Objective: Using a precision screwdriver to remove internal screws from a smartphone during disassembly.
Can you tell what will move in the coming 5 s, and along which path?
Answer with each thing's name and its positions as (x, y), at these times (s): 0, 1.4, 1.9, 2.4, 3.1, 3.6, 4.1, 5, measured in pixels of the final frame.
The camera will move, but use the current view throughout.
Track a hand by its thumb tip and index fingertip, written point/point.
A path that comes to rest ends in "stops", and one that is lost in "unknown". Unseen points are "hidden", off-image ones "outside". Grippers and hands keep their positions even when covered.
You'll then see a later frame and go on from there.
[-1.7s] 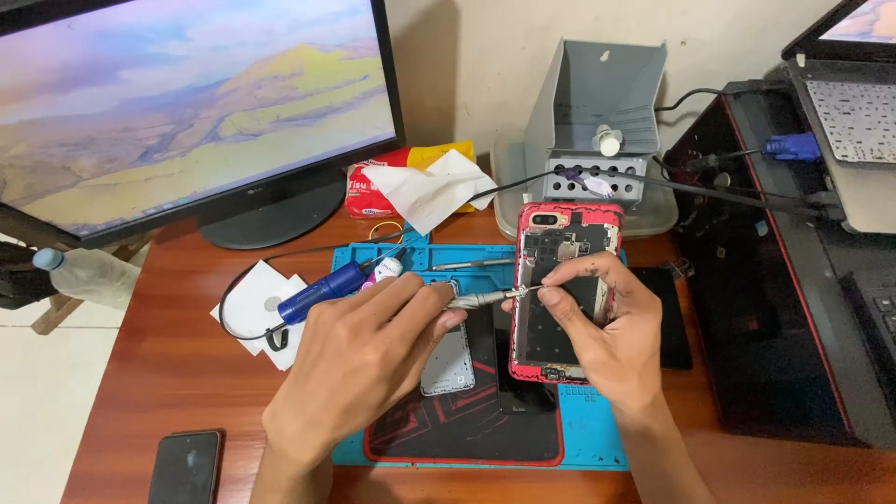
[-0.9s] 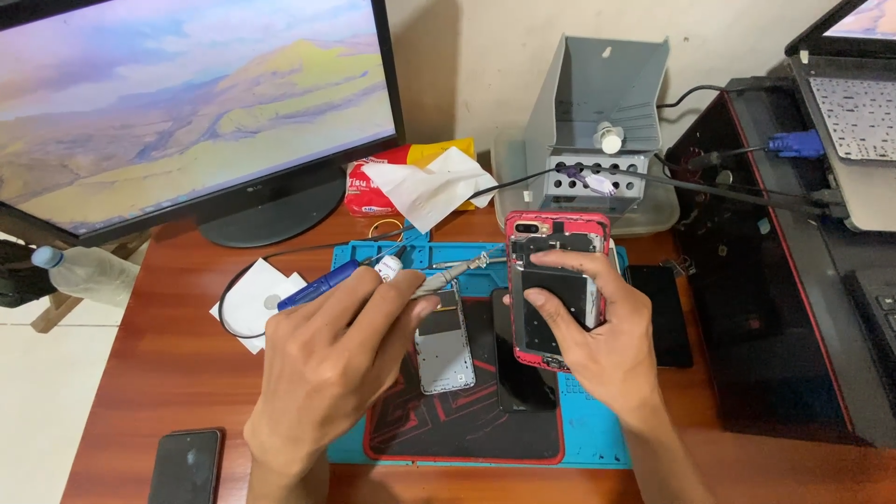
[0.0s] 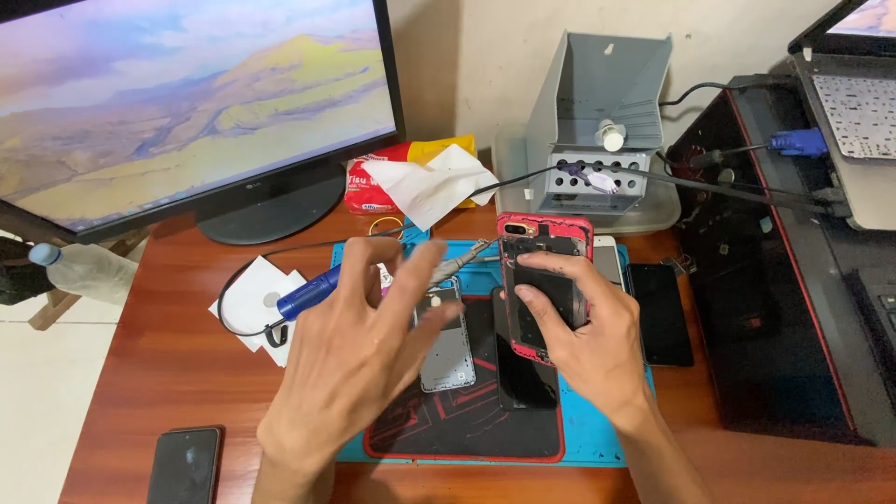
red smartphone with back cover removed: (547, 290) (553, 302) (564, 296) (564, 296) (572, 294) (571, 293) (553, 290) (537, 296)
silver precision screwdriver: (442, 272) (470, 301) (472, 296) (474, 294) (476, 295) (472, 299) (461, 299) (437, 263)
left hand: (452, 305)/(436, 247) (455, 314)/(442, 302) (452, 306)/(446, 294) (447, 299)/(446, 297) (451, 305)/(446, 292) (453, 310)/(447, 291) (436, 308)/(446, 289) (423, 273)/(416, 259)
right hand: (523, 290)/(527, 260) (524, 297)/(522, 285) (534, 291)/(533, 289) (538, 288)/(535, 285) (549, 283)/(553, 281) (546, 285)/(552, 285) (529, 287)/(527, 285) (510, 298)/(515, 264)

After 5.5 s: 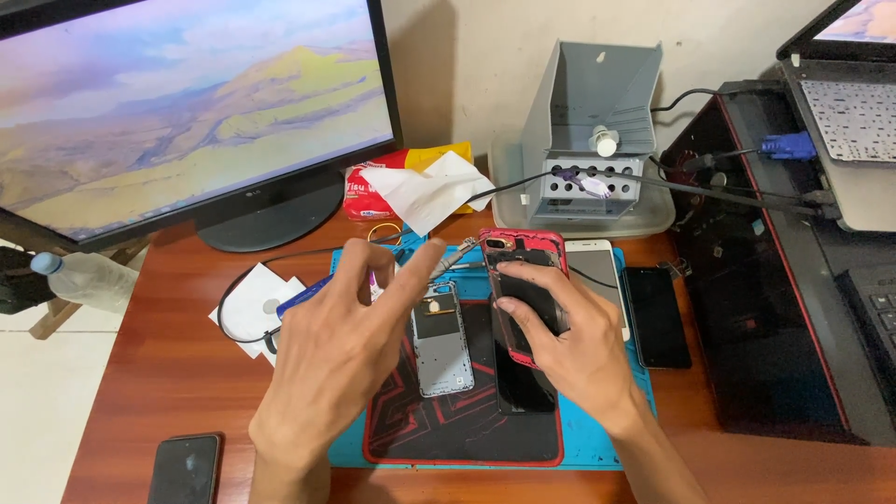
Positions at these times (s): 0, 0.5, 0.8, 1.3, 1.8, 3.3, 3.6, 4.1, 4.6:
red smartphone with back cover removed: (529, 300) (531, 298) (530, 297) (542, 300) (560, 300) (570, 302) (554, 302) (535, 305) (539, 303)
silver precision screwdriver: (438, 266) (427, 266) (427, 267) (457, 286) (472, 298) (469, 297) (453, 303) (439, 304) (439, 301)
left hand: (369, 294)/(433, 246) (439, 291)/(403, 209) (446, 298)/(411, 246) (447, 298)/(425, 293) (458, 308)/(434, 311) (453, 310)/(433, 305) (442, 309)/(429, 300) (427, 310)/(421, 295) (424, 314)/(421, 295)
right hand: (502, 301)/(502, 268) (507, 298)/(506, 267) (503, 296)/(502, 269) (514, 293)/(518, 266) (534, 295)/(534, 282) (547, 287)/(552, 283) (528, 294)/(527, 287) (517, 299)/(509, 291) (519, 296)/(514, 275)

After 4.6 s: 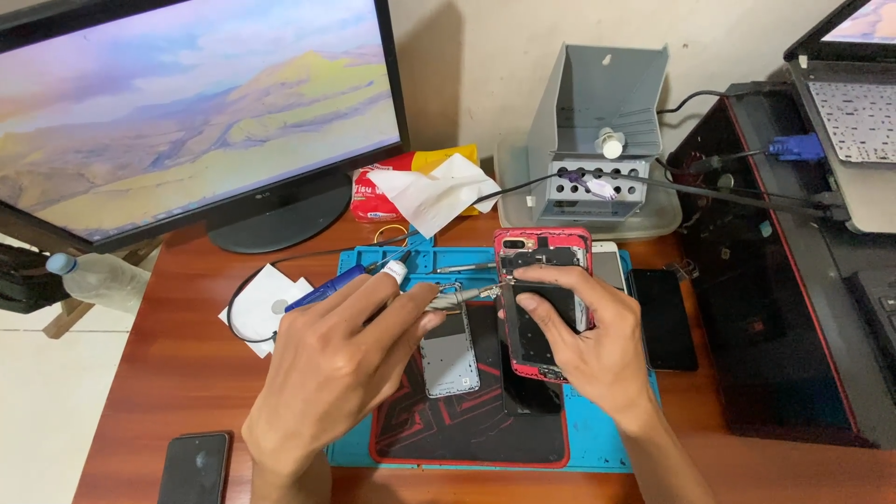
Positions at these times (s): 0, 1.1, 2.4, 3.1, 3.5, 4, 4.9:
red smartphone with back cover removed: (545, 304) (541, 306) (536, 303) (541, 305) (564, 308) (577, 310) (576, 299)
silver precision screwdriver: (445, 301) (456, 291) (453, 282) (457, 277) (479, 300) (478, 307) (478, 298)
left hand: (431, 314)/(428, 295) (446, 309)/(439, 280) (478, 326)/(442, 235) (452, 286)/(425, 290) (468, 314)/(454, 300) (462, 319)/(450, 311) (460, 311)/(447, 299)
right hand: (524, 297)/(519, 276) (519, 300)/(518, 275) (516, 294)/(510, 271) (517, 291)/(509, 277) (536, 295)/(538, 281) (547, 301)/(551, 296) (562, 284)/(564, 283)

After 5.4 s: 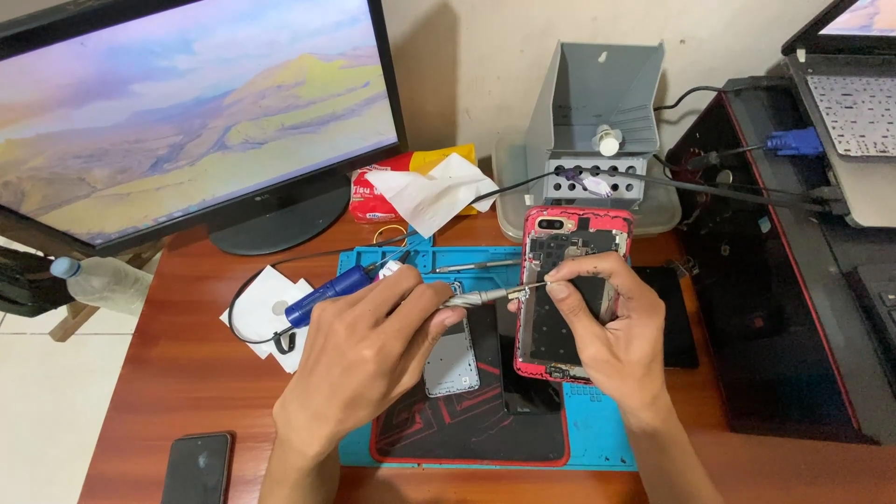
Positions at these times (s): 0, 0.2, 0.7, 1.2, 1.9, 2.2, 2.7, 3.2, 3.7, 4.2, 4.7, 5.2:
red smartphone with back cover removed: (571, 295) (571, 294) (553, 299) (541, 300) (535, 299) (534, 298) (538, 299) (559, 309) (559, 308) (560, 310) (564, 302) (561, 301)
silver precision screwdriver: (470, 298) (472, 298) (457, 304) (450, 278) (445, 276) (443, 276) (452, 273) (472, 295) (470, 297) (468, 298) (462, 297) (460, 299)
left hand: (454, 313)/(442, 301) (457, 313)/(441, 303) (450, 313)/(427, 315) (441, 292)/(428, 278) (449, 304)/(422, 273) (457, 301)/(422, 246) (445, 289)/(425, 283) (461, 306)/(443, 300) (458, 308)/(445, 303) (455, 307)/(449, 296) (443, 307)/(435, 299) (445, 311)/(434, 297)
right hand: (556, 281)/(557, 280) (557, 279)/(555, 280) (533, 288)/(533, 285) (519, 294)/(522, 267) (517, 292)/(512, 267) (517, 292)/(511, 267) (518, 289)/(515, 265) (536, 295)/(536, 281) (536, 296)/(535, 287) (540, 297)/(538, 293) (546, 288)/(551, 281) (543, 286)/(548, 284)

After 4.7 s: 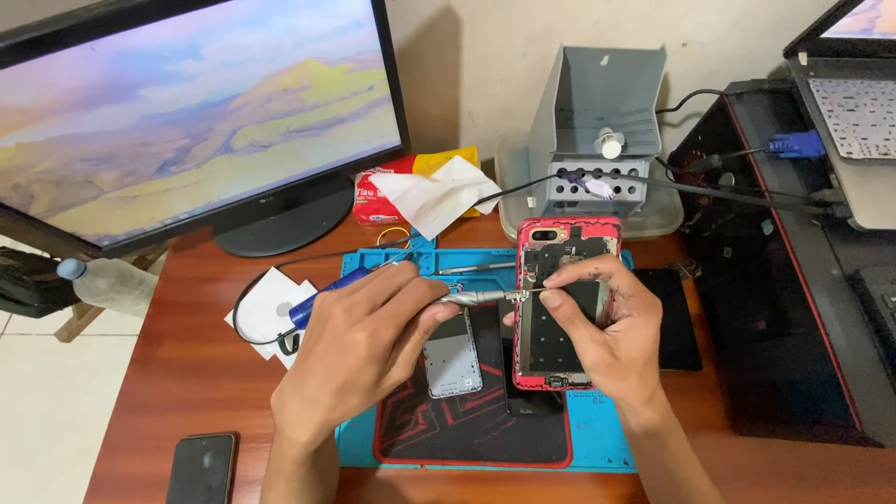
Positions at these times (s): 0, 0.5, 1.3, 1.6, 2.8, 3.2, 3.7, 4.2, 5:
red smartphone with back cover removed: (567, 304) (564, 303) (549, 301) (547, 300) (546, 295) (554, 306) (564, 309) stops
silver precision screwdriver: (466, 298) (465, 300) (467, 300) (479, 301) (492, 295) (481, 295) stops
left hand: (448, 308)/(439, 300) (450, 312)/(438, 298) (459, 315)/(449, 293) (468, 316)/(455, 304) (426, 315)/(474, 292) (470, 307)/(449, 299) (468, 307)/(446, 302) (465, 307)/(450, 297) (469, 307)/(446, 307)
right hand: (549, 290)/(554, 283) (546, 288)/(551, 286) (530, 290)/(572, 223) (532, 291)/(566, 227) (532, 286)/(561, 221) (530, 291)/(526, 269) (535, 299)/(534, 290) stops

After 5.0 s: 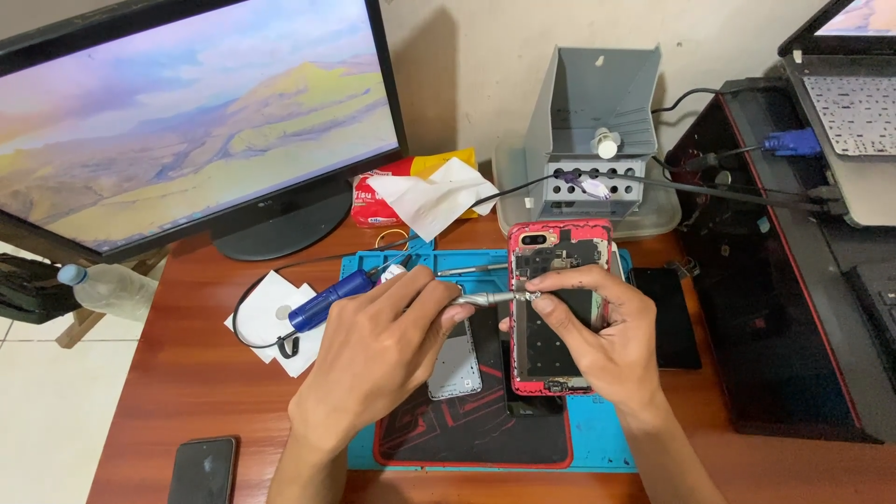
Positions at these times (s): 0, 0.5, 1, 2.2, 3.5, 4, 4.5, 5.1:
red smartphone with back cover removed: (561, 307) (565, 309) (577, 301) (576, 303) (545, 301) (537, 298) (540, 299) (554, 306)
left hand: (466, 309)/(443, 308) (466, 310)/(447, 303) (467, 309)/(454, 298) (464, 306)/(451, 297) (469, 305)/(457, 283) (480, 320)/(452, 270) (460, 312)/(463, 287) (470, 302)/(454, 292)
right hand: (537, 297)/(536, 286) (541, 296)/(541, 293) (560, 282)/(564, 280) (558, 287)/(566, 282) (521, 296)/(514, 285) (520, 294)/(509, 281) (522, 293)/(511, 282) (525, 294)/(525, 272)

